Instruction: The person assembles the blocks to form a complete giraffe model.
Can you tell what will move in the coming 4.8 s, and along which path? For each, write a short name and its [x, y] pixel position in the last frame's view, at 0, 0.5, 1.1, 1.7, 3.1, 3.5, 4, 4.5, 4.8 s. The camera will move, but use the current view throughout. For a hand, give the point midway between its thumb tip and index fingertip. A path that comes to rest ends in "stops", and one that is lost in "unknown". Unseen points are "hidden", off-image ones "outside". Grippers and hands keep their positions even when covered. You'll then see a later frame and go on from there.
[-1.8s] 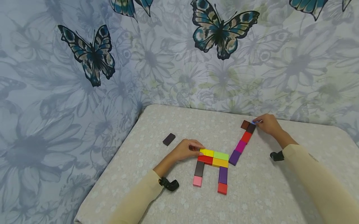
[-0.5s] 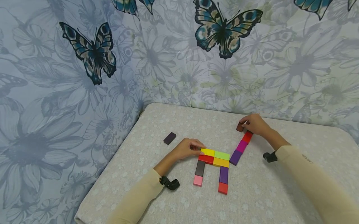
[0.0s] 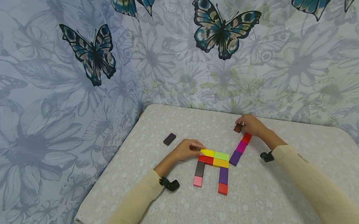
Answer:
brown block: [238, 128] [239, 127] [237, 124] [247, 124] [266, 128] stops
right hand: [235, 125] [235, 125] [234, 124] [243, 122] [262, 127] stops

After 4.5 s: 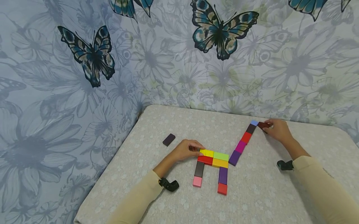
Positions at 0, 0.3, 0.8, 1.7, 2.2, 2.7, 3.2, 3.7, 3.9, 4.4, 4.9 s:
left hand: [199, 152] [199, 152] [199, 152] [199, 152] [199, 152] [199, 151] [200, 152] [200, 150] [197, 146] [178, 135] [167, 136]
right hand: [260, 126] [260, 126] [259, 126] [260, 125] [262, 125] [247, 142] [235, 159] [232, 163] stops

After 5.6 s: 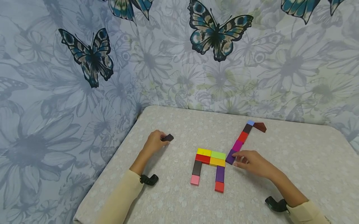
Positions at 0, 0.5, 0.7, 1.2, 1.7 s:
dark purple-black rectangular block: [168, 138] [174, 142] [177, 144] [187, 150] [189, 153]
left hand: [164, 140] [170, 144] [173, 146] [182, 151] [185, 153]

